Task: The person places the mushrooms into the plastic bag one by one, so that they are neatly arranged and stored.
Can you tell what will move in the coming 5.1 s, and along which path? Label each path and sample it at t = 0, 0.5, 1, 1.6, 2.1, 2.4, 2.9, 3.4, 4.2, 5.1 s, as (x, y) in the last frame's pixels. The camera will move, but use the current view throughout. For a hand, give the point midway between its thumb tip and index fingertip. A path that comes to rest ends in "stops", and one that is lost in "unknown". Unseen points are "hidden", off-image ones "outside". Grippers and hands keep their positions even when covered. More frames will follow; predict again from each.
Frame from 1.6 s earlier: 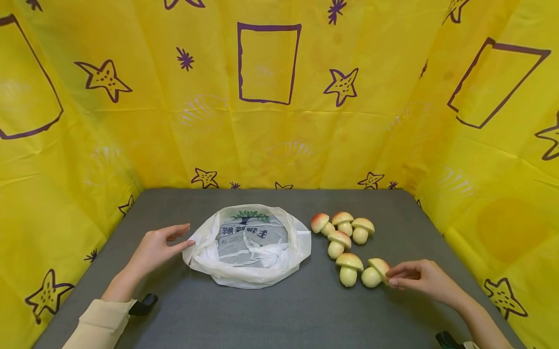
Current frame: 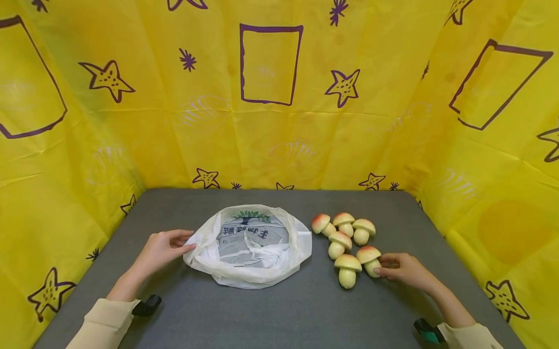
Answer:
yellow toy mushroom: (370, 261) (369, 259) (369, 259) (372, 257) (373, 248) (368, 243) (359, 235) (346, 226) (320, 216) (286, 211)
right hand: (375, 268) (372, 267) (370, 269) (374, 266) (374, 257) (369, 252) (360, 246) (349, 240) (320, 227) (284, 221)

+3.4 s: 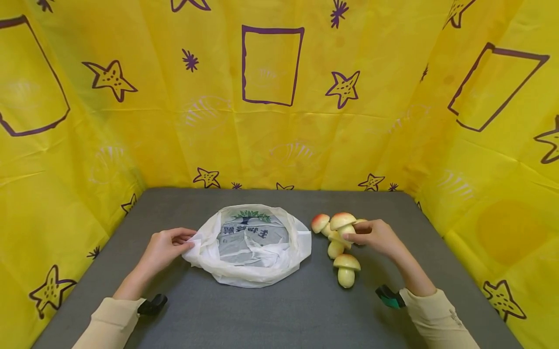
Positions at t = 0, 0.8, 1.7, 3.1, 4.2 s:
yellow toy mushroom: (345, 226) (319, 216) (286, 210) (247, 211) (235, 221)
right hand: (348, 239) (320, 227) (284, 220) (244, 218) (233, 226)

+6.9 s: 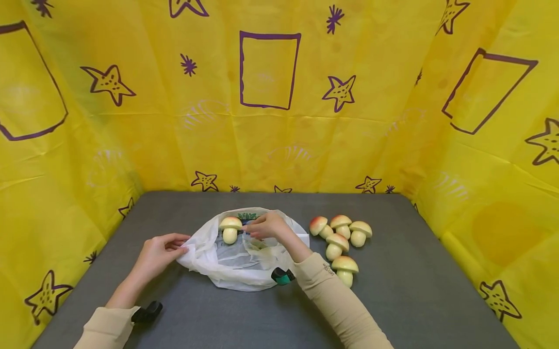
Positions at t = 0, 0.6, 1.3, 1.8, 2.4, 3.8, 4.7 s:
right hand: (242, 229) (261, 228) (296, 235) (318, 238) (342, 249) (351, 282) (339, 283)

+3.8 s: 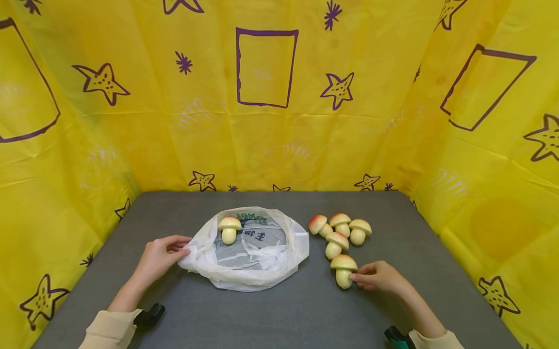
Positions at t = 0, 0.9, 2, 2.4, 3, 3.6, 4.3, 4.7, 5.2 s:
yellow toy mushroom: (344, 270) (338, 271) (341, 264) (340, 257) (331, 246) (318, 236) (297, 227) (283, 224) (270, 223)
right hand: (352, 281) (340, 281) (342, 275) (341, 267) (331, 256) (319, 247) (296, 236) (282, 231) (268, 231)

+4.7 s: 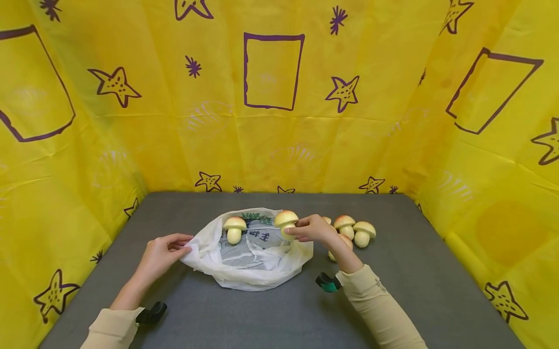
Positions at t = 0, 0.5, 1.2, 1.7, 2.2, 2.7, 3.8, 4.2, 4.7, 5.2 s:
yellow toy mushroom: (287, 224) (274, 223) (262, 222) (261, 224) (259, 226) stops
right hand: (286, 232) (272, 231) (260, 230) (258, 229) (257, 232) (257, 234) (253, 240) (256, 240) (263, 233) (278, 225)

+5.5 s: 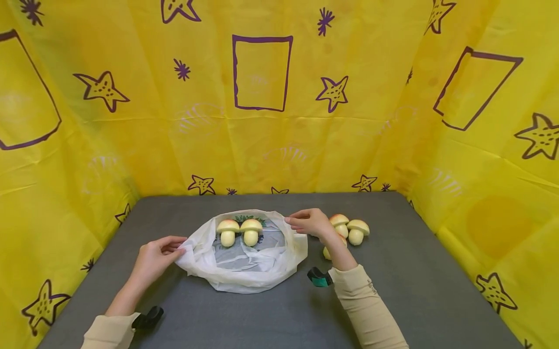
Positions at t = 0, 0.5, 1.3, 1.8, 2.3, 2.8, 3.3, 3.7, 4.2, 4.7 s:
right hand: (285, 221) (308, 215) (341, 216) (359, 223) (368, 235) (365, 241) (359, 240) (356, 239) (358, 238) (361, 239)

